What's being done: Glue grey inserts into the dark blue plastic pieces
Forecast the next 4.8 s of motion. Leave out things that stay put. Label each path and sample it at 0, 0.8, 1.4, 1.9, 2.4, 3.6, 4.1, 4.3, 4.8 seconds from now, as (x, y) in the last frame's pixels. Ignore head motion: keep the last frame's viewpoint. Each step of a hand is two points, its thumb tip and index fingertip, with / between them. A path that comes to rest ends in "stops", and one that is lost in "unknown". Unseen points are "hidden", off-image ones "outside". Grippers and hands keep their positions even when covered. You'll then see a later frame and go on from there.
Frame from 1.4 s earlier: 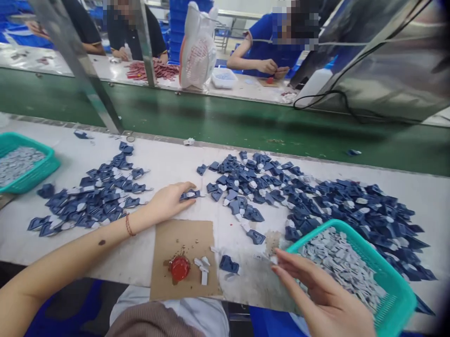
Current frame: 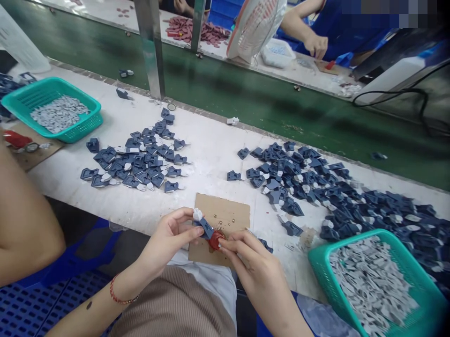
dark blue plastic piece: (202, 225) (228, 240) (229, 239) (196, 143) (196, 95) (171, 89) (171, 89) (171, 89) hidden
dark blue plastic piece: (380, 156) (380, 156) (380, 156) (380, 156) (380, 156) (363, 109) (276, 165) (208, 204) (195, 224)
small grey insert: (221, 242) (240, 249) (245, 248) hidden hidden hidden hidden hidden hidden
small grey insert: hidden hidden hidden hidden hidden (350, 273) (298, 256) (232, 246) (218, 244)
left hand: (207, 225)/(204, 218) (238, 252)/(227, 237) (245, 250)/(245, 226) (224, 147)/(218, 137) (216, 93)/(211, 89) (333, 118)/(326, 119) (245, 165)/(243, 161) (208, 206)/(204, 199) (200, 228)/(199, 218)
right hand: (227, 243)/(217, 247) (242, 248)/(238, 243) (246, 249)/(245, 242) (375, 270)/(356, 262) (364, 260)/(349, 254) (352, 271)/(343, 282) (306, 259)/(297, 255) (235, 245)/(226, 244) (225, 244)/(214, 248)

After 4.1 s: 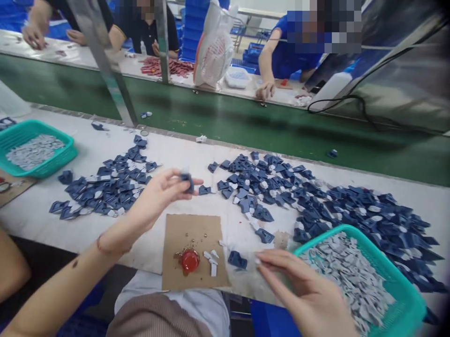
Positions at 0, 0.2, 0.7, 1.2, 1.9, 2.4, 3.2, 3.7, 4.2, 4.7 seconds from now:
dark blue plastic piece: (186, 183) (152, 222) (139, 244) (148, 254) (153, 268) (173, 246) (178, 114) (169, 111) stops
small grey insert: (257, 261) (194, 260) (181, 261) (184, 258) (184, 266) (192, 250) hidden hidden hidden hidden
left hand: (193, 181)/(193, 177) (164, 223)/(163, 217) (158, 246)/(161, 236) (168, 257)/(169, 246) (185, 269)/(185, 256) (197, 256)/(203, 232) (182, 114)/(179, 113) (208, 171)/(204, 174) (204, 195)/(206, 190) (199, 199)/(202, 193)
right hand: (262, 264)/(258, 260) (197, 260)/(189, 259) (188, 260)/(179, 266) (190, 261)/(182, 265) (182, 267)/(184, 260) (199, 258)/(197, 249) (319, 267)/(308, 269) (312, 265)/(300, 261) (307, 266)/(297, 265) (303, 269)/(299, 268)

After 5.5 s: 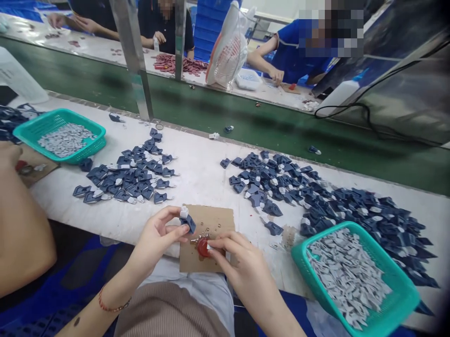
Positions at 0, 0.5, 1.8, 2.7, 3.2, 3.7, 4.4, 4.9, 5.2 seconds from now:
dark blue plastic piece: (188, 221) (189, 228) (209, 240) (198, 128) hidden hidden hidden hidden hidden
dark blue plastic piece: (314, 150) (314, 150) (314, 150) (314, 150) (314, 150) (314, 150) (328, 81) (303, 136) (239, 190)
left hand: (190, 223)/(186, 215) (190, 233)/(185, 224) (213, 246)/(208, 236) (208, 131)/(206, 126) (191, 113)/(188, 108) unknown
right hand: (212, 247)/(205, 248) (209, 246)/(205, 254) (213, 249)/(216, 248) (255, 225)/(245, 223) unknown

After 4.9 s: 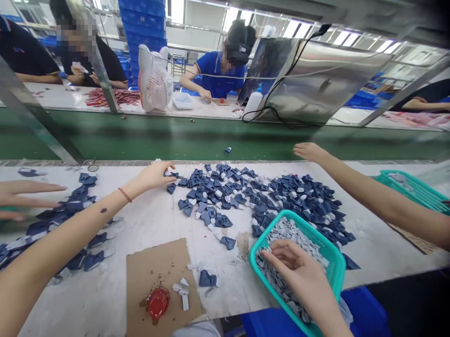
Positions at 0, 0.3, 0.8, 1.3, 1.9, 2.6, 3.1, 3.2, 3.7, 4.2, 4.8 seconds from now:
dark blue plastic piece: (171, 173) (153, 235) outside outside outside outside (87, 326) (83, 323) (82, 318) (107, 306) (115, 300)
small grey insert: hidden (243, 258) (164, 308) (141, 329) (145, 308) (145, 306) (147, 304) (151, 298) (152, 298) (124, 303) (125, 303)
left hand: (176, 177)/(175, 171) (184, 209)/(187, 215) (164, 307)/(169, 331) (143, 333)/(159, 320) (113, 327)/(133, 322) (102, 300)/(105, 323) (108, 293)/(119, 287) (104, 301)/(120, 279) (100, 294)/(121, 263) (114, 302)/(121, 280) (118, 298)/(128, 272)
right hand: (263, 249)/(268, 251) (249, 263)/(249, 261) (172, 319)/(166, 318) outside/(139, 331) (150, 309)/(145, 310) (152, 306)/(146, 306) (154, 302)/(148, 304) (155, 302)/(149, 305) (153, 299)/(151, 300) (126, 307)/(125, 304) (124, 306)/(126, 313)

